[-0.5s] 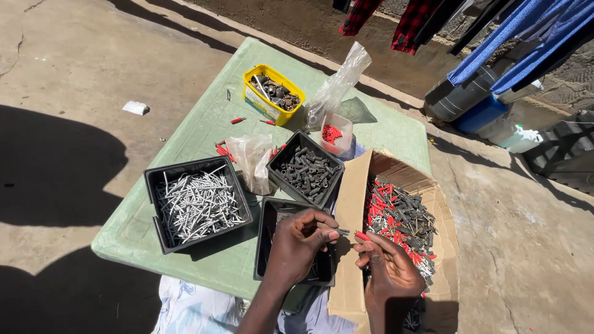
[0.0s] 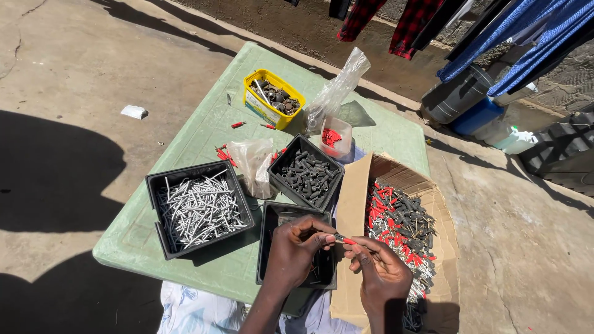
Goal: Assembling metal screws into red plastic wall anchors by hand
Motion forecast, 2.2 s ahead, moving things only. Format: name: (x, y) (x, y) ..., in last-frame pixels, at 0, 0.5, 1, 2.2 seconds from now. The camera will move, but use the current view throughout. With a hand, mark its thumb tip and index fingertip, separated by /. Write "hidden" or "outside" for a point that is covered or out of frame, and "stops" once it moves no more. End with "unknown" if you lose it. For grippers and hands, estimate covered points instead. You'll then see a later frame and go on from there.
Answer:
red plastic wall anchor: (349, 241) (343, 243) (340, 242) (336, 249)
left hand: (333, 233)/(336, 236) (337, 239)/(340, 240) (337, 239)/(340, 237) (326, 252)/(333, 244)
right hand: (357, 244)/(354, 238) (350, 246)/(350, 244) (349, 247)/(347, 244) (345, 251)/(340, 253)

